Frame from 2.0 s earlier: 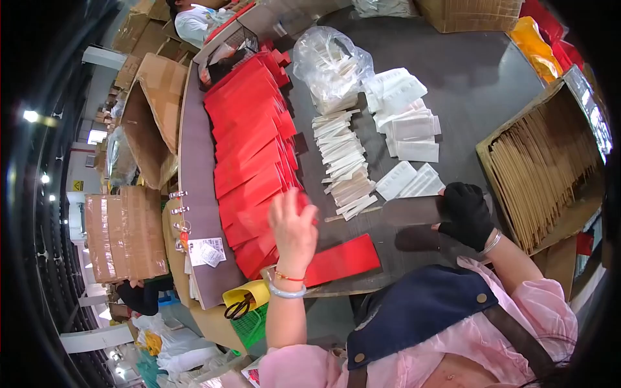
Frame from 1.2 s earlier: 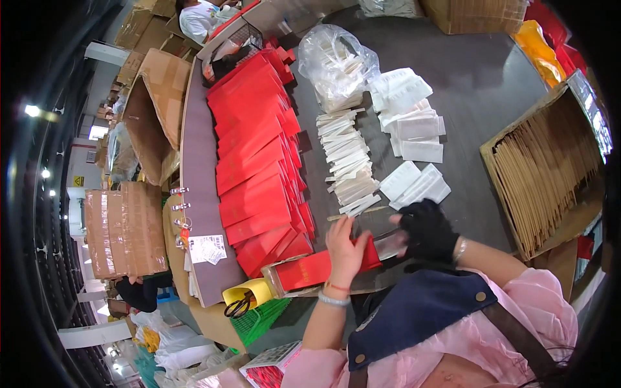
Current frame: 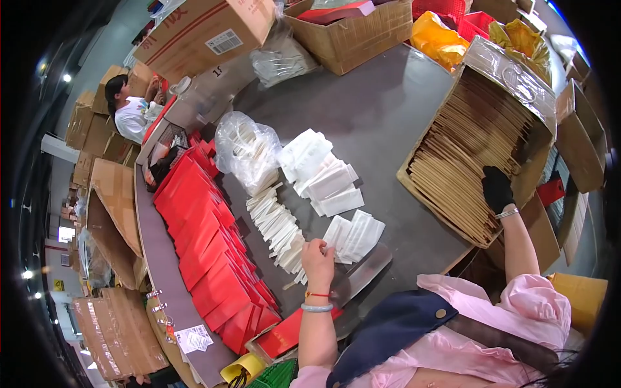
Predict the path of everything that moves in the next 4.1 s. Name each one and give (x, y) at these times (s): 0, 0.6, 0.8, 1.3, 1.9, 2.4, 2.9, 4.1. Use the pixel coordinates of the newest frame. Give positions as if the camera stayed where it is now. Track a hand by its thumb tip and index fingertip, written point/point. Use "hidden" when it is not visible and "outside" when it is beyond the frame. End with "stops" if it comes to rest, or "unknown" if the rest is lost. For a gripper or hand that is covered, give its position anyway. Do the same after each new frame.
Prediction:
curved metal scoop: (359, 276) (359, 276) (359, 276) (359, 276) (368, 249) (372, 272) (360, 284) (360, 284)
red paper sleeve: (291, 330) (293, 330) (291, 328) (299, 326) (218, 296) (218, 296) (218, 296) hidden
pair of wooden chopsticks: hidden (359, 255) (365, 266) (361, 277) hidden hidden hidden hidden
flat white packet: (336, 234) (353, 281) (358, 278) (355, 275) hidden hidden hidden hidden
left hand: (332, 249)/(324, 246) (347, 296)/(337, 287) (340, 308)/(322, 293) (354, 300)/(335, 279) (256, 298)/(252, 285) (337, 300)/(302, 293) (312, 275)/(308, 275) (337, 247)/(327, 242)
right hand: (483, 178)/(483, 169) (393, 246)/(387, 241) (401, 252)/(389, 247) (377, 263)/(375, 255) (386, 261)/(383, 232) (384, 282)/(372, 256) (398, 241)/(392, 219) (488, 175)/(488, 164)

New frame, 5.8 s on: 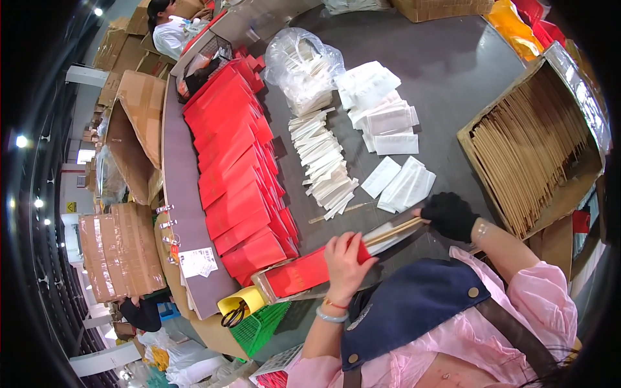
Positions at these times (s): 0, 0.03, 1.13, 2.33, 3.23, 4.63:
curved metal scoop: (393, 239) (393, 239) (412, 221) (402, 228) (402, 228) (409, 219)
red paper sleeve: (312, 270) (314, 269) (248, 250) (248, 250) (248, 250) hidden
red paper sleeve: hidden hidden (309, 271) (310, 269) (309, 271) (247, 248)
flat white packet: hidden hidden hidden (381, 181) (390, 234) hidden
left hand: (373, 260)/(360, 234) (376, 259)/(363, 233) (366, 247)/(329, 231) (384, 201)/(379, 199) (372, 251)/(365, 233) (355, 246)/(322, 230)
right hand: (428, 221)/(423, 217) (424, 223)/(419, 219) (415, 241)/(410, 208) (474, 170)/(478, 155) (479, 199)/(473, 190) (418, 235)/(419, 203)

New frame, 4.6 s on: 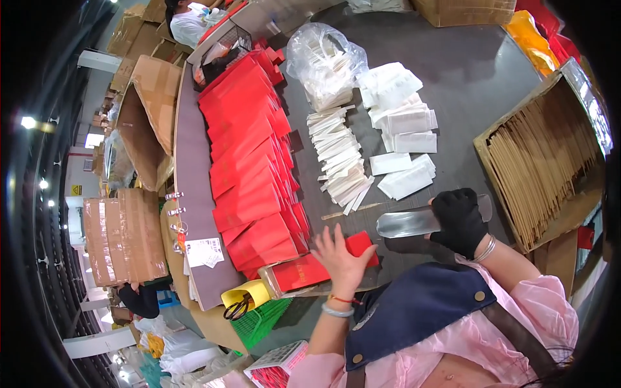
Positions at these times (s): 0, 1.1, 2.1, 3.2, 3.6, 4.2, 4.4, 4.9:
curved metal scoop: (427, 220) (433, 217) (433, 217) (433, 217) (424, 203) (417, 230) (389, 236) (414, 225)
red paper sleeve: (316, 268) (319, 265) (324, 263) (328, 261) (263, 221) (247, 210) (247, 210) hidden
red paper sleeve: hidden hidden hidden hidden (329, 262) (318, 267) stops
flat white packet: (390, 163) (390, 163) (415, 227) hidden hidden hidden hidden hidden
paper-wrapped toothpick: hidden hidden (356, 208) (356, 208) (356, 208) (356, 208) (356, 208) (372, 185)
left hand: (367, 244)/(336, 225) (368, 194)/(366, 193) (390, 241)/(387, 227) (392, 246)/(385, 218) (310, 228)/(313, 216) (374, 245)/(340, 227) (371, 241)/(347, 221) (365, 199)/(363, 199)
right hand: (431, 238)/(435, 205) (544, 190)/(549, 179) (538, 190)/(545, 177) (400, 244)/(393, 226) (432, 225)/(435, 194) (422, 248)/(421, 215) (394, 257)/(391, 225) (540, 192)/(545, 180)

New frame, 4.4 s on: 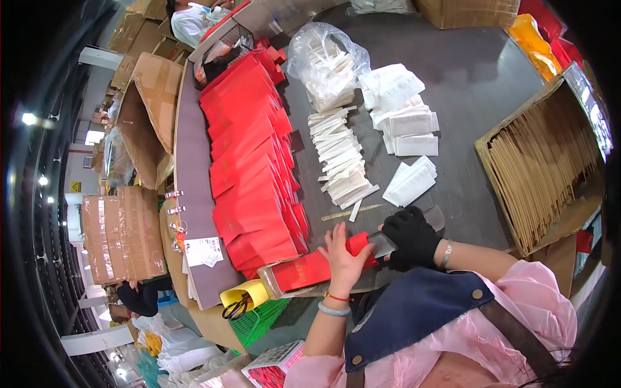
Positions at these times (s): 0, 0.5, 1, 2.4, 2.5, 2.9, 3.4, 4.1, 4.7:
curved metal scoop: (388, 240) (413, 229) (413, 229) (406, 229) (407, 229) (425, 216) (394, 236) (419, 221) (419, 221)
red paper sleeve: (318, 266) (317, 266) (317, 266) (324, 266) (322, 266) (249, 215) (249, 215) hidden hidden
paper-wrapped toothpick: (356, 210) (371, 188) hidden hidden hidden hidden hidden hidden hidden
left hand: (370, 243)/(346, 223) (364, 201)/(362, 202) (401, 202)/(395, 193) (385, 250)/(389, 227) (372, 253)/(377, 238) (362, 247)/(332, 226) (374, 249)/(342, 229) (352, 207)/(349, 201) (356, 208)/(353, 205)
right hand: (393, 260)/(390, 228) (539, 196)/(544, 184) (539, 197)/(545, 185) (405, 246)/(399, 215) (417, 242)/(413, 210) (430, 235)/(433, 203) (398, 258)/(394, 227) (541, 198)/(544, 187) (539, 195)/(542, 183)

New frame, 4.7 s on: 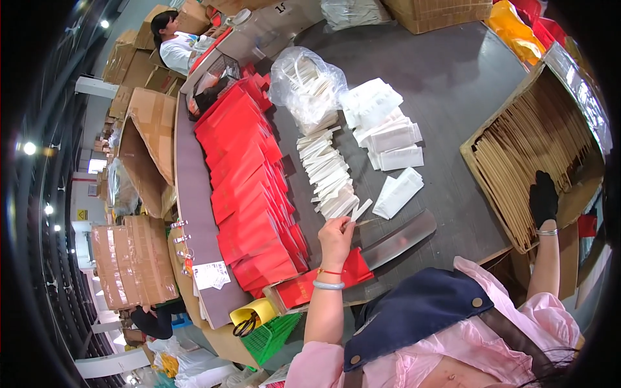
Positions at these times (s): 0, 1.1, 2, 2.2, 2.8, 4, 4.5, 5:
curved metal scoop: (390, 245) (390, 245) (390, 245) (390, 245) (404, 225) (421, 230) (410, 244) (398, 248)
red paper sleeve: (312, 285) (312, 285) (324, 281) (328, 279) (248, 239) (248, 239) (248, 239) hidden
red paper sleeve: hidden hidden hidden hidden (330, 276) (318, 281) stops
pair of wooden chopsticks: hidden (497, 179) (393, 241) (393, 243) hidden hidden hidden hidden
flat white packet: (396, 197) (398, 195) (398, 242) (393, 239) hidden hidden hidden hidden
left hand: (352, 223)/(349, 220) (393, 213)/(384, 204) (386, 267)/(373, 241) (391, 259)/(381, 232) (314, 247)/(302, 232) (368, 257)/(343, 246) (371, 259)/(348, 251) (353, 219)/(349, 218)
right hand: (536, 186)/(539, 174) (475, 199)/(473, 196) (427, 226)/(420, 221) (401, 248)/(398, 235) (421, 239)/(422, 207) (430, 247)/(427, 216) (412, 260)/(409, 231) (526, 177)/(532, 164)

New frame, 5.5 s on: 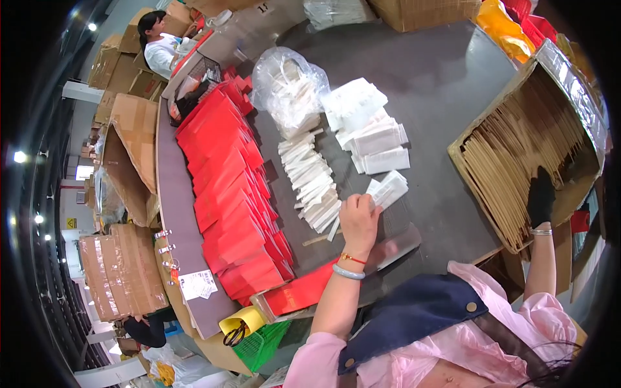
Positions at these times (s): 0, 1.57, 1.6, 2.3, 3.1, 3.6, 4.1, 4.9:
curved metal scoop: (390, 249) (390, 249) (395, 239) (407, 239) (387, 254) (387, 254) (387, 254) (400, 223)
red paper sleeve: (307, 289) (315, 289) (318, 286) (244, 267) (244, 267) hidden hidden hidden
red paper sleeve: hidden hidden hidden (302, 292) (306, 289) (306, 289) (306, 292) (266, 282)
flat white packet: hidden (385, 189) (385, 189) (385, 189) (385, 189) (388, 205) (383, 253) hidden
left hand: (378, 209)/(370, 197) (377, 265)/(373, 243) (376, 266)/(376, 245) (360, 269)/(324, 254) (360, 215)/(358, 213) (376, 220)/(368, 217) (364, 278)/(351, 256) (317, 265)/(320, 256)
right hand: (536, 174)/(538, 170) (388, 261)/(384, 241) (389, 260)/(385, 237) (415, 257)/(407, 227) (528, 181)/(530, 173) (526, 181)/(527, 177) (422, 241)/(411, 234) (411, 245)/(408, 215)

